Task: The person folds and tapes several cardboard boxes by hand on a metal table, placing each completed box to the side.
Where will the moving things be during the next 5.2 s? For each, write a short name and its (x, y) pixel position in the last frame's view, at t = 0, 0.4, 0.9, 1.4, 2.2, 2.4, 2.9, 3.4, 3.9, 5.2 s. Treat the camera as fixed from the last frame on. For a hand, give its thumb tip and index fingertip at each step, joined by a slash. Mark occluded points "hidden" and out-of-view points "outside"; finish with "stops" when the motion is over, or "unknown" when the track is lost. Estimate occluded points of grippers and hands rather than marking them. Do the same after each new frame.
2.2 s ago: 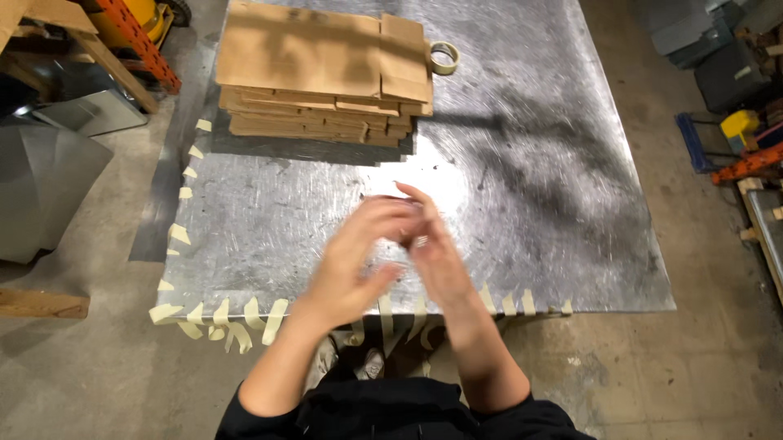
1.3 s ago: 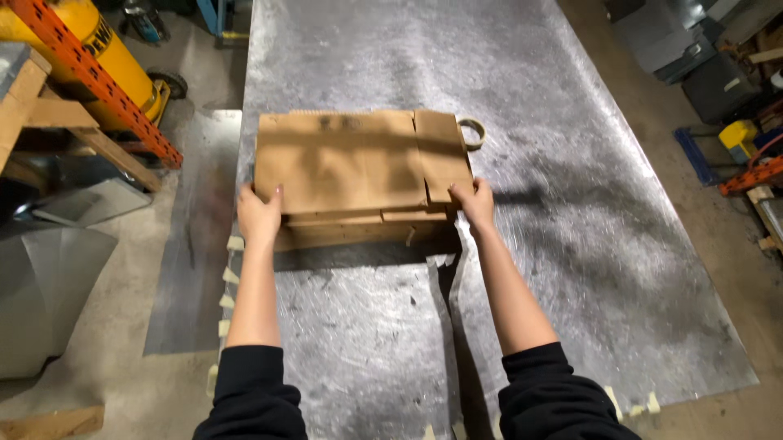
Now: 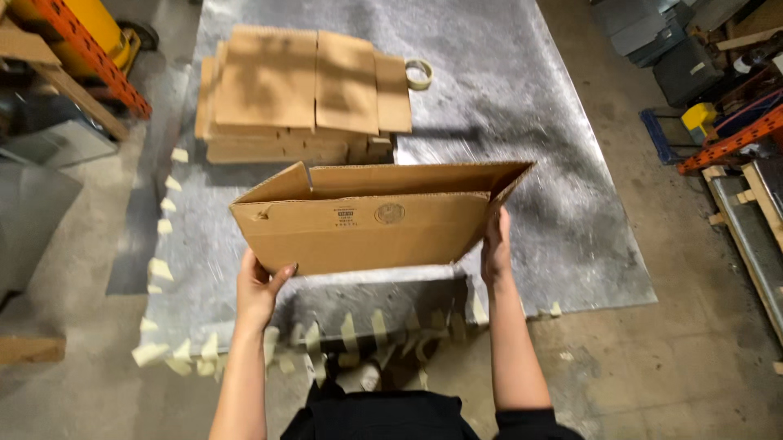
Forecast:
long brown cardboard box: (379, 222) (376, 225) (347, 235) (348, 233) (335, 230) (337, 230) (338, 234) (338, 228) stops
left hand: (297, 270)/(276, 242) (304, 282)/(281, 254) (263, 270)/(236, 235) (271, 258)/(247, 220) (255, 245)/(232, 216) (251, 246)/(238, 223) (255, 261)/(240, 213) (247, 255)/(240, 221) (277, 252)/(268, 224) (339, 222)/(338, 200)
right hand: (493, 211)/(492, 197) (474, 200)/(472, 190) (456, 215)/(455, 204) (453, 251)/(465, 208) (436, 229)/(421, 227) (437, 231)/(422, 224) (432, 236)/(431, 193) (416, 238)/(416, 181) (442, 227)/(424, 206) (376, 231)/(380, 208)

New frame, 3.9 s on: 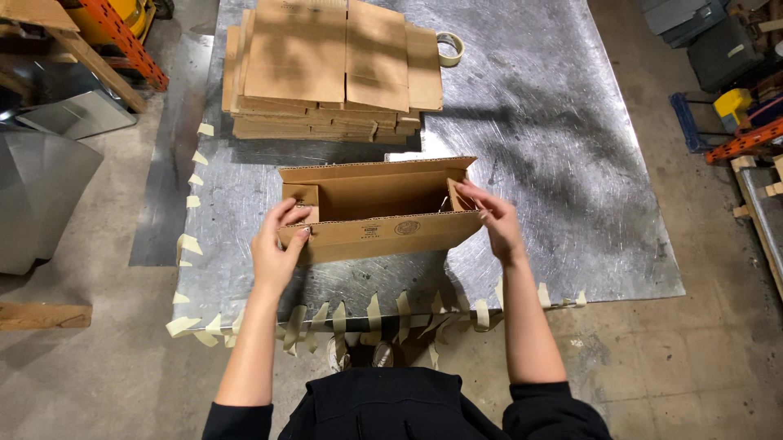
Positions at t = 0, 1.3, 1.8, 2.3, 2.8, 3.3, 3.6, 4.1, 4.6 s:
strip of masking tape: (504, 296) (504, 296) (504, 296) (504, 296) (507, 302) (477, 223) (400, 218) (387, 184) (396, 197)
left hand: (310, 231)/(301, 202) (372, 203)/(370, 180) (412, 209)/(415, 184) (412, 206)/(413, 180) (411, 206)/(411, 180) (406, 200)/(406, 188) (377, 188)/(387, 178) (373, 184)/(370, 178) (381, 193)/(375, 197)
right hand: (479, 211)/(458, 189) (408, 213)/(412, 190) (435, 228)/(430, 204) (512, 312)/(519, 309) (510, 307)/(511, 310) (482, 227)/(486, 221) (389, 193)/(387, 188) (383, 183)/(384, 179) (406, 192)/(406, 183)

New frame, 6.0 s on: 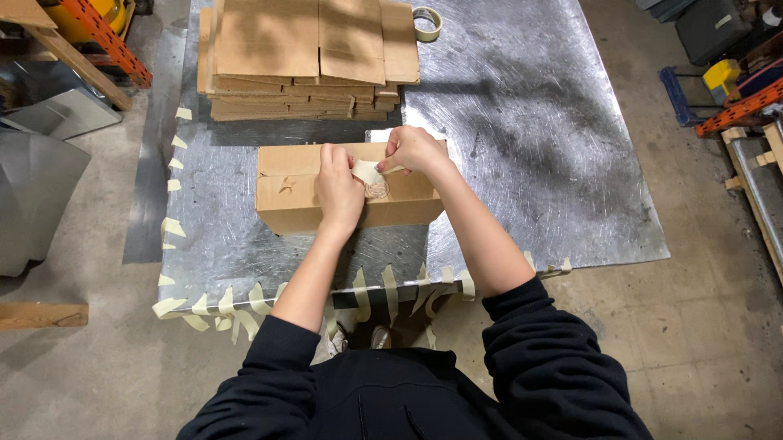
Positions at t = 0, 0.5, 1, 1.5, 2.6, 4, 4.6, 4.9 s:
long brown cardboard box: (351, 187) (351, 187) (356, 185) (359, 186) (346, 181) (351, 183) (344, 170) (344, 180)
strip of masking tape: (372, 172) (375, 173) (366, 169) (367, 167) (367, 166) (364, 214) hidden hidden
left hand: (351, 168)/(349, 168) (357, 172)/(351, 170) (321, 166)/(292, 138) (283, 159)/(259, 145) (320, 164)/(278, 133) (269, 201)/(258, 189) (274, 179)/(248, 168) (244, 196)/(247, 194)
right hand: (381, 174)/(390, 158) (380, 171)/(393, 159) (411, 175)/(435, 147) (445, 167)/(450, 163) (419, 166)/(437, 159) (432, 191)/(442, 177) (412, 185)/(434, 156) (411, 209)/(438, 168)

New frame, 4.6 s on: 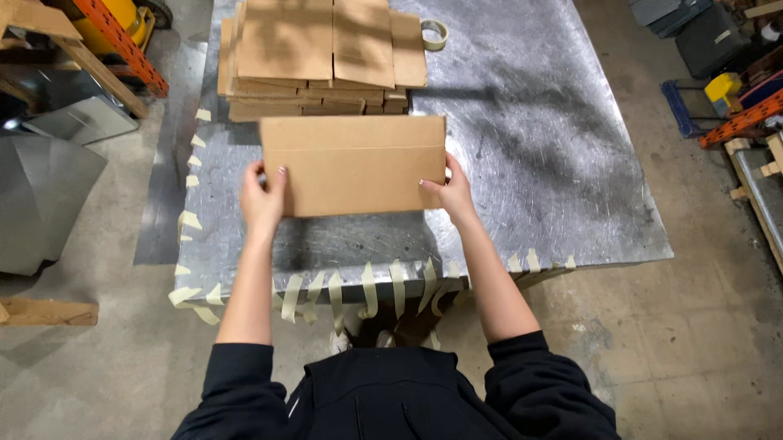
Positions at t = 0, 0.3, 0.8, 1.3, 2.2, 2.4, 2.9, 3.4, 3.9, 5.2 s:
long brown cardboard box: (354, 165) (354, 175) (353, 181) (355, 178) (351, 185) stops
strip of masking tape: (398, 286) (398, 286) (398, 286) (398, 286) (398, 286) (398, 286) (398, 286) (397, 287) (407, 281) (336, 168)
left hand: (288, 172)/(263, 162) (259, 188)/(261, 188) (279, 183)/(256, 161) (283, 187)/(296, 182) (382, 174)/(379, 151) (378, 190)/(379, 173) (377, 189)/(379, 175) (376, 189)/(379, 176) (375, 188)/(378, 175) (346, 169)/(340, 163)
right hand: (418, 180)/(440, 153) (418, 203)/(443, 165) (436, 181)/(448, 157) (437, 175)/(444, 152) (418, 183)/(443, 145) (420, 186)/(443, 150) (409, 302)/(414, 299) (395, 316)/(408, 316) (418, 300)/(417, 299) (373, 171)/(375, 168)

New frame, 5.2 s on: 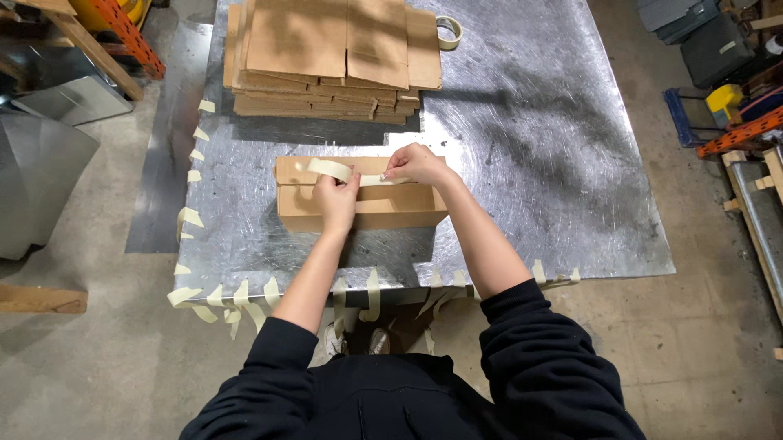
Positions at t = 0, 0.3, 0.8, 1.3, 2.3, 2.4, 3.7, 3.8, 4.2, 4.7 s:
long brown cardboard box: (360, 192) (360, 191) (363, 190) (370, 187) (366, 191) (367, 188) (364, 191) (365, 189) (366, 190) (397, 178)
strip of masking tape: (349, 174) (374, 178) (377, 176) (369, 179) (378, 181) (379, 178) (370, 182) (370, 179) (368, 178) (399, 202)
left hand: (357, 174)/(352, 166) (363, 180)/(351, 172) (375, 182)/(359, 165) (325, 177)/(293, 152) (329, 174)/(315, 160) (358, 182)/(345, 158) (307, 179)/(275, 166) (308, 179)/(275, 165) (279, 157)/(275, 161) (316, 165)/(310, 168)
right hand: (385, 177)/(387, 173) (391, 177)/(396, 174) (385, 183)/(396, 174) (406, 182)/(423, 167) (411, 183)/(430, 168) (411, 183)/(432, 167) (341, 183)/(347, 143) (336, 183)/(347, 142) (448, 170)/(473, 163) (483, 178)/(481, 180)

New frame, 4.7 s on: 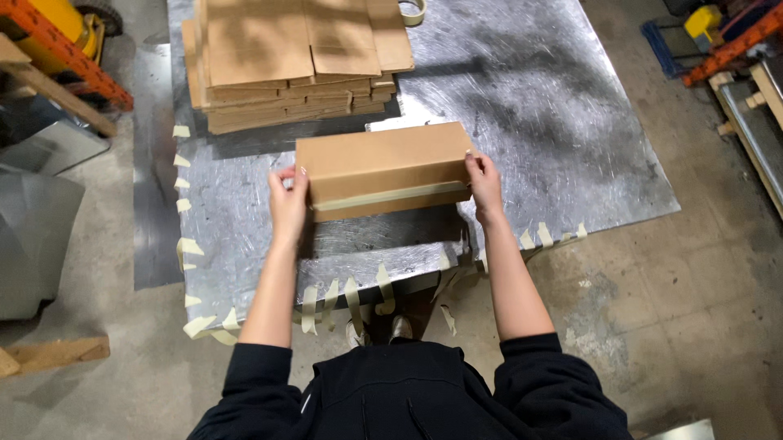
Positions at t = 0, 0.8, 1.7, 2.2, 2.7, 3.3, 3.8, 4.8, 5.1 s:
long brown cardboard box: (384, 170) (450, 128) (536, 42) (533, 46) (535, 52) stops
flattened brown cardboard box: (294, 38) (294, 38) (294, 38) (294, 38) (294, 38) (294, 38) (281, 33) (320, 63) (342, 83)
left hand: (300, 173)/(294, 177) (383, 141)/(363, 126) (490, 72)/(497, 37) (485, 75)/(491, 42) (483, 74)/(485, 48) (380, 119)/(381, 112) (267, 83)/(266, 72) (234, 83)/(217, 86) (266, 140)/(246, 101)
right hand: (470, 153)/(469, 155) (514, 123)/(530, 111) (583, 41)/(603, 27) (578, 48)/(589, 32) (541, 38)/(557, 9) (500, 40)/(520, 27) (391, 44)/(398, 25) (381, 80)/(400, 64) (404, 122)/(421, 89)

